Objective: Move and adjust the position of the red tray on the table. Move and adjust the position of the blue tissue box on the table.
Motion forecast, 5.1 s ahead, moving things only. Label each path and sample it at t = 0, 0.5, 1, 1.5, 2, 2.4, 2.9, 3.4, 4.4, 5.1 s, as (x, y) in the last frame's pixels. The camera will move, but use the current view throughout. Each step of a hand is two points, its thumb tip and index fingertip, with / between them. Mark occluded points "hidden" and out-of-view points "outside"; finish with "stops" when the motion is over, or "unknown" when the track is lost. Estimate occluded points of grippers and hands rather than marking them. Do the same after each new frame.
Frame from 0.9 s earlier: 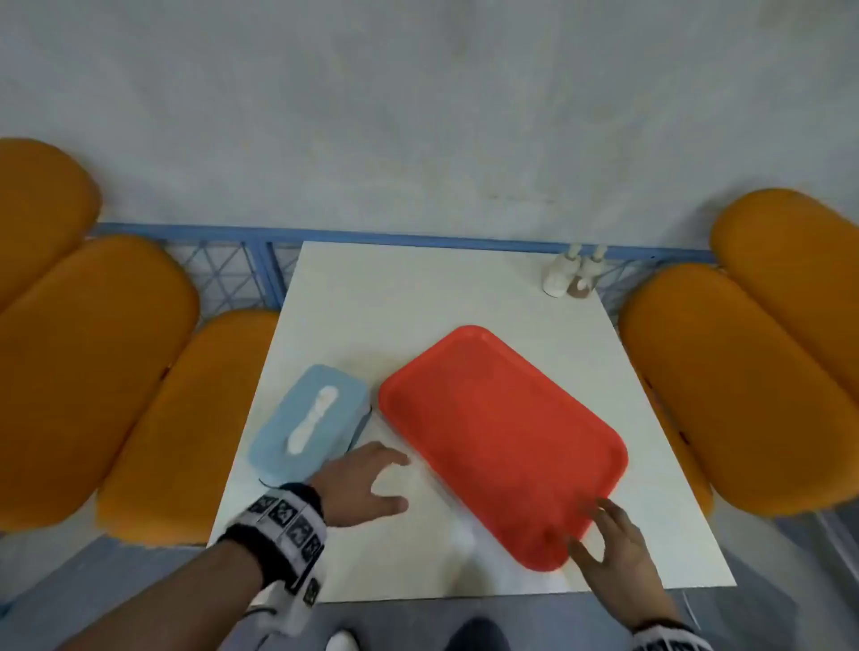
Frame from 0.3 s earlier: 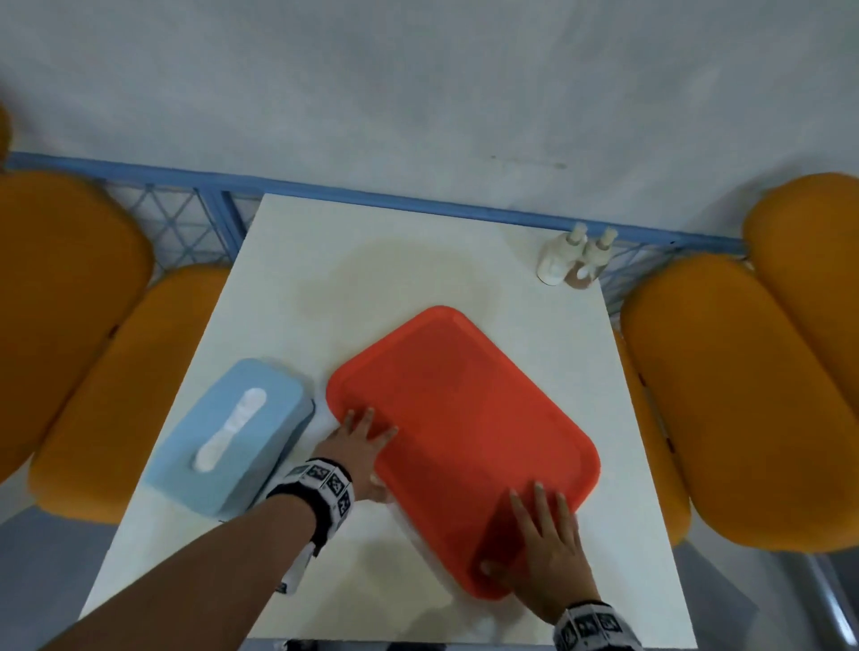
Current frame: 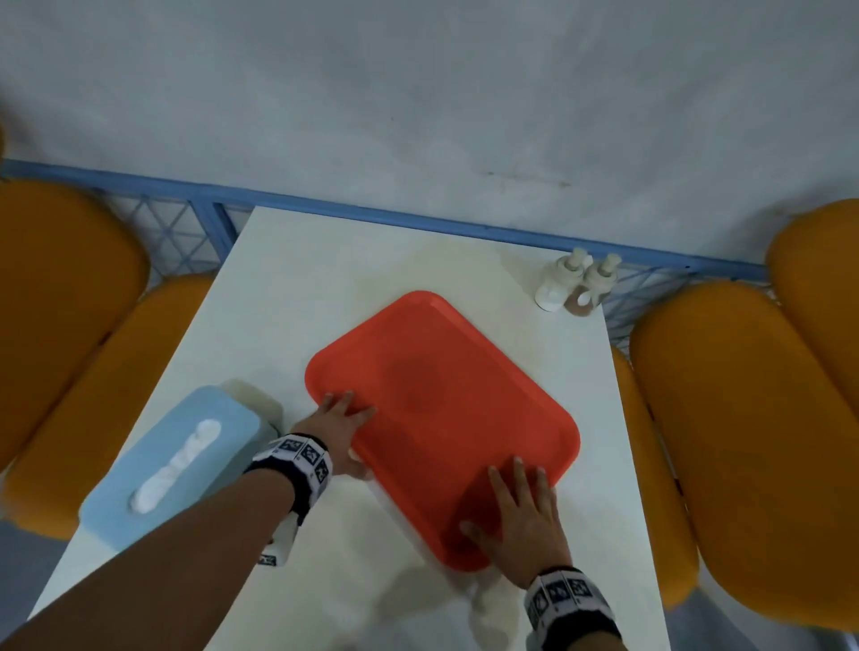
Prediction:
red plastic tray: (442, 423) (430, 338) (401, 307) (415, 307) (430, 286) (429, 282) (435, 281) (436, 283) stops
light blue tissue box: (177, 466) (177, 466) (177, 466) (177, 466) (177, 466) (177, 466) (177, 466) (177, 466) (177, 466) (184, 447)
left hand: (370, 476)/(372, 406) (360, 382)/(366, 330) (375, 371)/(356, 330) (337, 367)/(323, 332) (364, 341)/(342, 317) (371, 332)/(360, 311) (382, 330)/(370, 312) (386, 331)/(371, 323) (126, 490)/(99, 410) (150, 540)/(124, 428)
right hand: (464, 522)/(492, 467) (447, 418)/(474, 378) (456, 341)/(464, 319) (461, 375)/(476, 355) (475, 346)/(493, 321) (475, 341)/(492, 317) (485, 342)/(501, 316) (485, 343)/(501, 316) (251, 493)/(281, 426) (181, 455)/(256, 390)

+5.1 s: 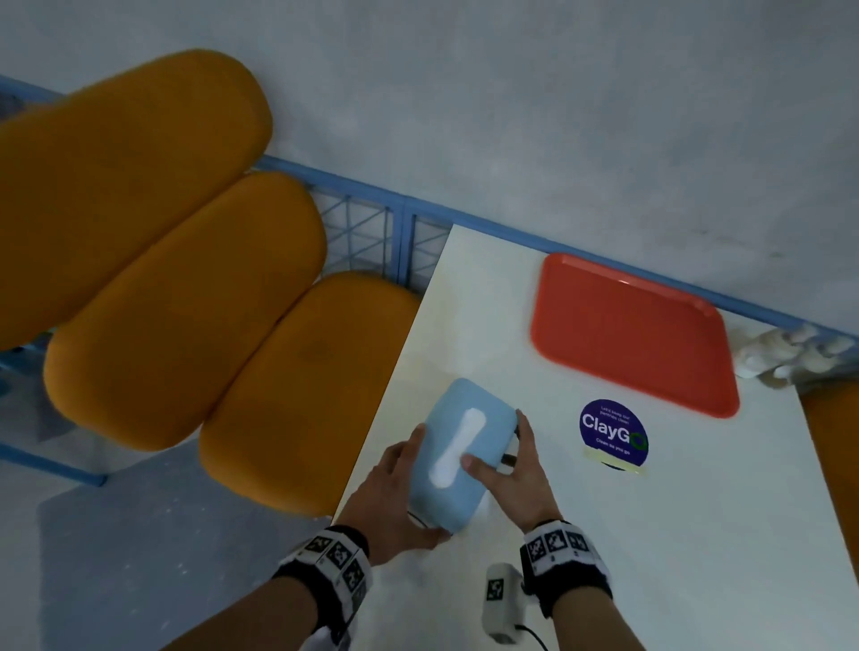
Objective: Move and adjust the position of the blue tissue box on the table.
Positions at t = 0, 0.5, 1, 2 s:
light blue tissue box: (459, 451) (469, 336) (481, 286) (486, 280)
left hand: (453, 537)/(420, 424) (473, 369)/(447, 287) (487, 298)/(471, 234) (469, 266)/(453, 224)
right hand: (465, 460)/(516, 410) (491, 314)/(519, 287) (503, 255)/(528, 242) (502, 265)/(544, 249)

